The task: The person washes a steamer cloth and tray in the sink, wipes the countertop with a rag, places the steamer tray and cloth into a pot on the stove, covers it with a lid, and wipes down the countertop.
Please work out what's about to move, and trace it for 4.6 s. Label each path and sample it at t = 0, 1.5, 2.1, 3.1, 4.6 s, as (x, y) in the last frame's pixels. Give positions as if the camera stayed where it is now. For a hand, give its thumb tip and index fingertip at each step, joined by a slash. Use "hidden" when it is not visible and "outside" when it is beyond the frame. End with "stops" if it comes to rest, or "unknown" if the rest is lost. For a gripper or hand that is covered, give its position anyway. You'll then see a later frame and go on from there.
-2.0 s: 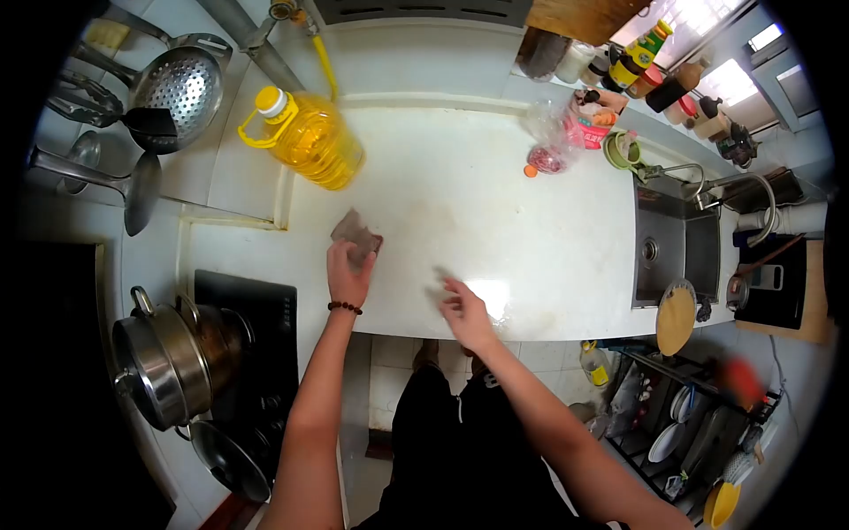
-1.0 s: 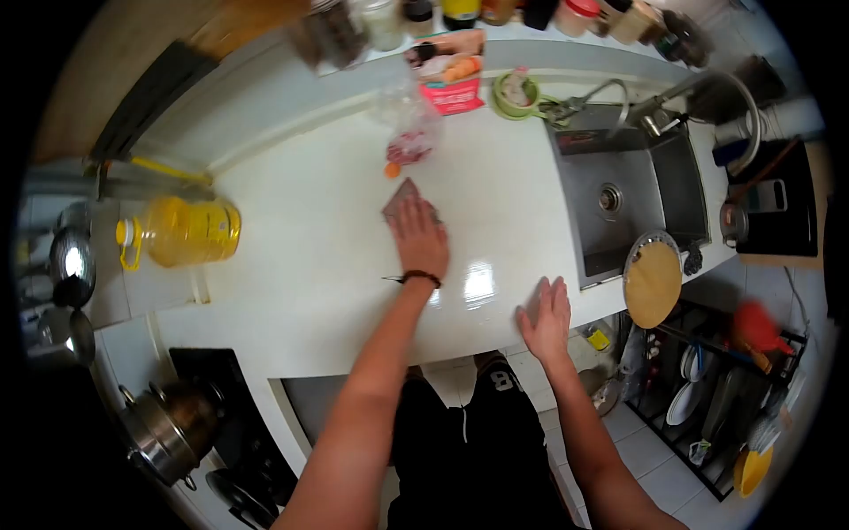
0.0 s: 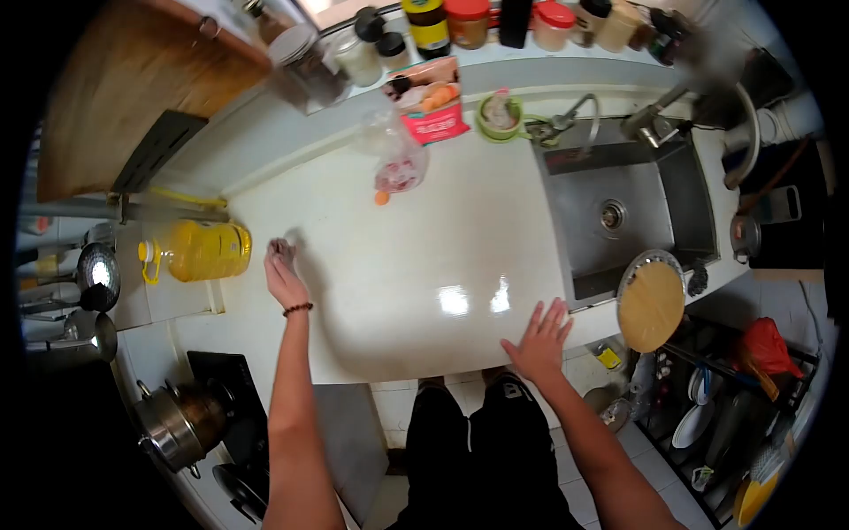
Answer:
gray-pink rag: (283, 249) (492, 204) (550, 187) (593, 256) (615, 204)
small round orange piece: (382, 197) (473, 167) (555, 171) (611, 219) (611, 219)
left hand: (274, 257)/(274, 240) (487, 236)/(494, 207) (548, 206)/(561, 185) (590, 263)/(590, 249) (514, 297)/(506, 234)

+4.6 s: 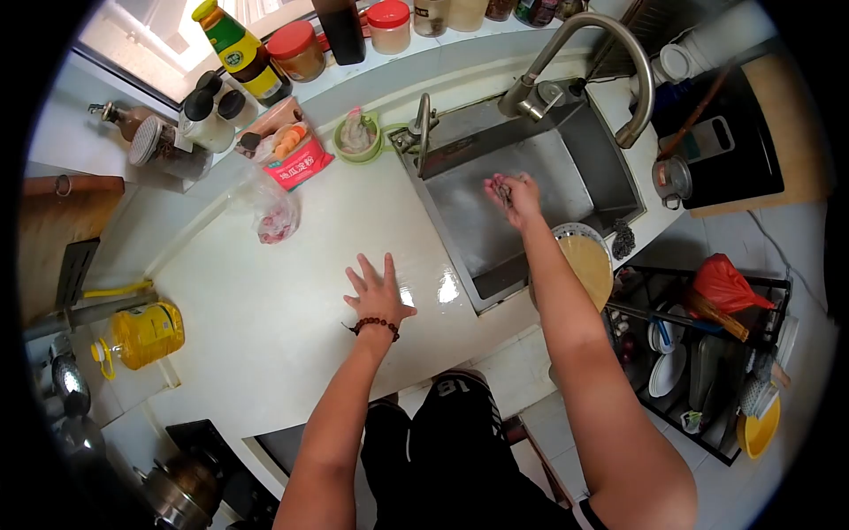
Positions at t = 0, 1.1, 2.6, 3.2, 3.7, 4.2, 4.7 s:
gray-pink rag: (501, 192) (519, 196) (238, 424) (259, 404) (346, 373) (440, 290) (450, 296)
right hand: (502, 172)/(504, 170) (523, 164)/(519, 177) (265, 434)/(266, 422) (278, 447)/(271, 428) (371, 422)/(370, 397) (481, 340)/(474, 312) (454, 323)/(441, 316)

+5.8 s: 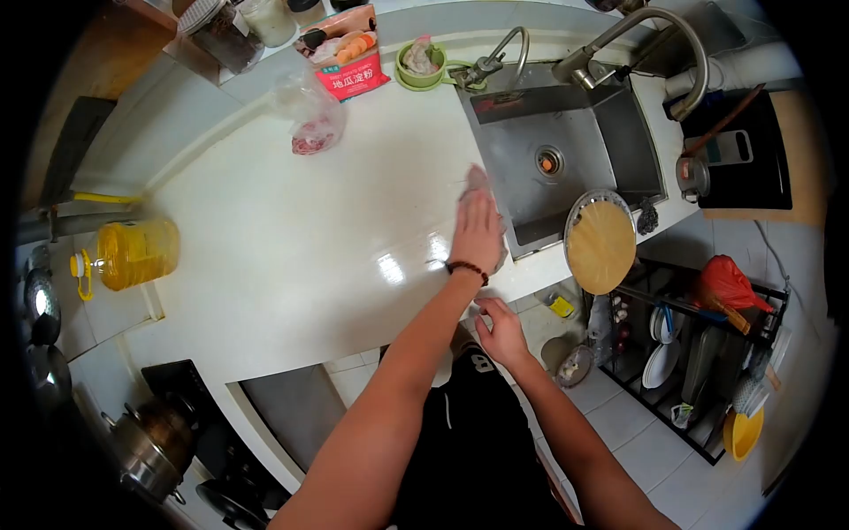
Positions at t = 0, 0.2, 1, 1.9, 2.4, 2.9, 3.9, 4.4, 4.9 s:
gray-pink rag: (478, 192) (499, 228) (197, 269) (509, 168) (296, 238) (491, 198) (269, 261) (186, 194) (191, 168)
left hand: (495, 225)/(481, 199) (484, 219)/(487, 207) (230, 281)/(208, 268) (516, 188)/(524, 167) (330, 265)/(316, 246) (500, 248)/(499, 224) (301, 304)/(281, 276) (206, 202)/(188, 196) (212, 161)/(192, 157)
right hand: (479, 317)/(478, 306) (479, 324)/(478, 309) (332, 310)/(348, 254) (527, 261)/(539, 240) (510, 246)/(512, 229) (525, 267)/(526, 254) (414, 273)/(421, 225) (366, 292)/(410, 212) (362, 290)/(410, 210)

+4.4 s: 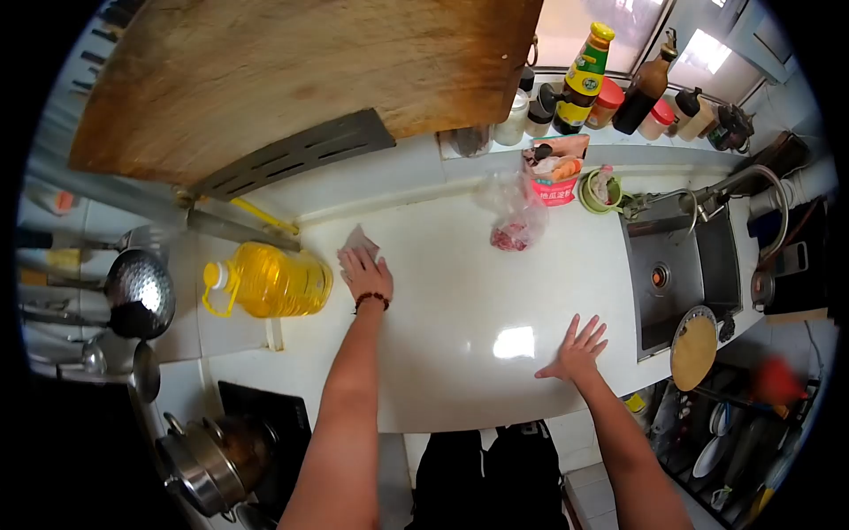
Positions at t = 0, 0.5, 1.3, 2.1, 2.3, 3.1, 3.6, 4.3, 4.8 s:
gray-pink rag: (358, 245) (368, 221) (418, 208) (420, 217) (452, 241) (446, 246) (437, 205) (452, 243) (414, 221)
left hand: (382, 261)/(359, 248) (395, 222)/(370, 210) (426, 219)/(427, 203) (420, 229)/(423, 209) (435, 241)/(443, 221) (429, 237)/(439, 228) (436, 216)/(440, 207) (440, 247)/(453, 239) (417, 237)/(415, 218)

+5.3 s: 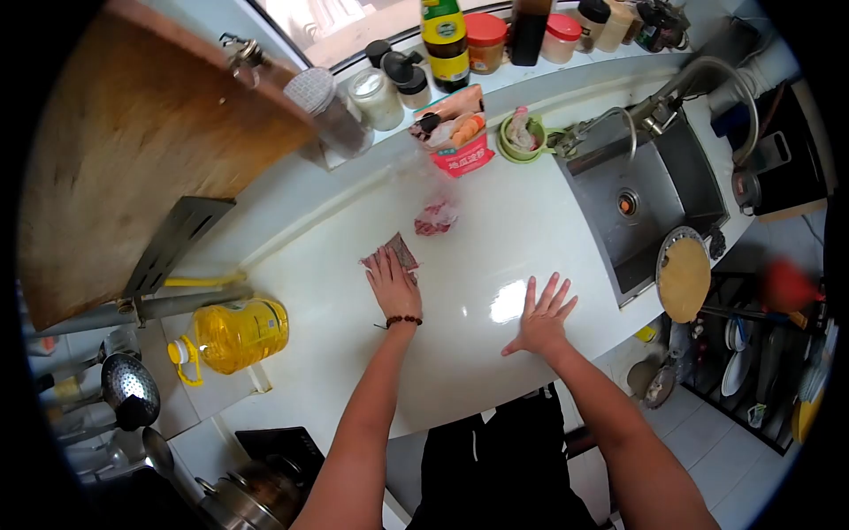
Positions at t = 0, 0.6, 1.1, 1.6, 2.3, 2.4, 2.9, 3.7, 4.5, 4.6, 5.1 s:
gray-pink rag: (393, 256) (614, 235) (662, 242) (676, 196) (688, 231) (680, 217) (676, 185) (675, 170) (662, 188) (659, 187) (656, 194)
left hand: (404, 270)/(390, 249) (606, 247)/(613, 229) (662, 252)/(653, 210) (627, 269)/(614, 261) (676, 214)/(681, 218) (676, 208)/(679, 208) (687, 200)/(668, 173) (683, 179)/(676, 166) (665, 191)/(656, 185) stops
right hand: (505, 353)/(539, 280) (603, 338)/(604, 305) (673, 231)/(668, 231) (682, 198)/(684, 197) (718, 235)/(715, 219) (720, 204)/(715, 183) (691, 142)/(683, 117) (686, 155)/(682, 147) (663, 172)/(658, 177) (656, 172)/(651, 177) (650, 169)/(643, 179)

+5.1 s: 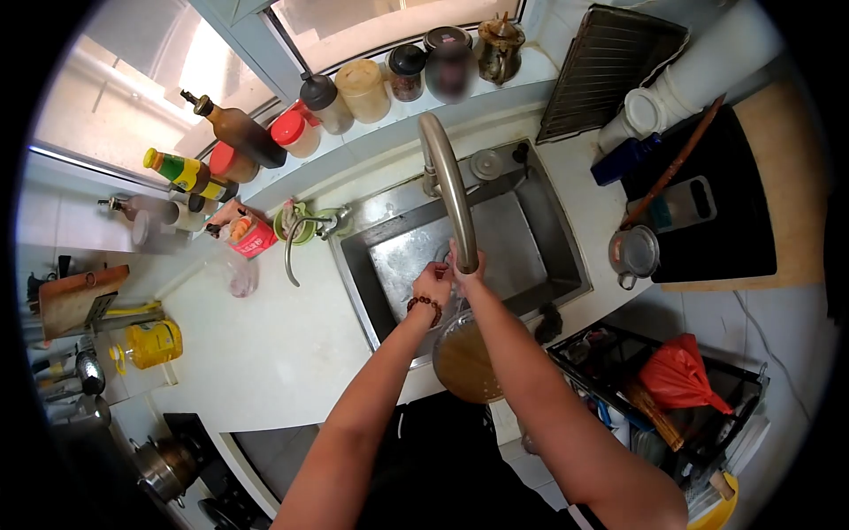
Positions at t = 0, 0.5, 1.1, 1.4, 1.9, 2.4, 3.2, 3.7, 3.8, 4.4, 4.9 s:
gray-pink rag: (448, 270) (435, 274) (419, 278) (410, 280) (423, 305) (470, 271) (459, 282) (464, 274) (464, 272) (469, 263) (470, 205)
left hand: (449, 269)/(444, 267) (469, 245)/(471, 247) (447, 255)/(452, 253) (413, 281)/(407, 274) (415, 288)/(420, 286) (473, 266)/(471, 259) (452, 259)/(455, 268) (483, 252)/(476, 250) (470, 260)/(462, 249) (433, 289)/(424, 283) (416, 291)/(415, 295)
right hand: (452, 239)/(448, 249) (472, 246)/(466, 247) (468, 238)/(452, 246) (414, 260)/(414, 266) (425, 251)/(424, 266) (469, 249)/(467, 245) (459, 233)/(457, 244) (487, 246)/(469, 249) (470, 247)/(456, 249) (474, 235)/(467, 242) (474, 177)/(471, 190)

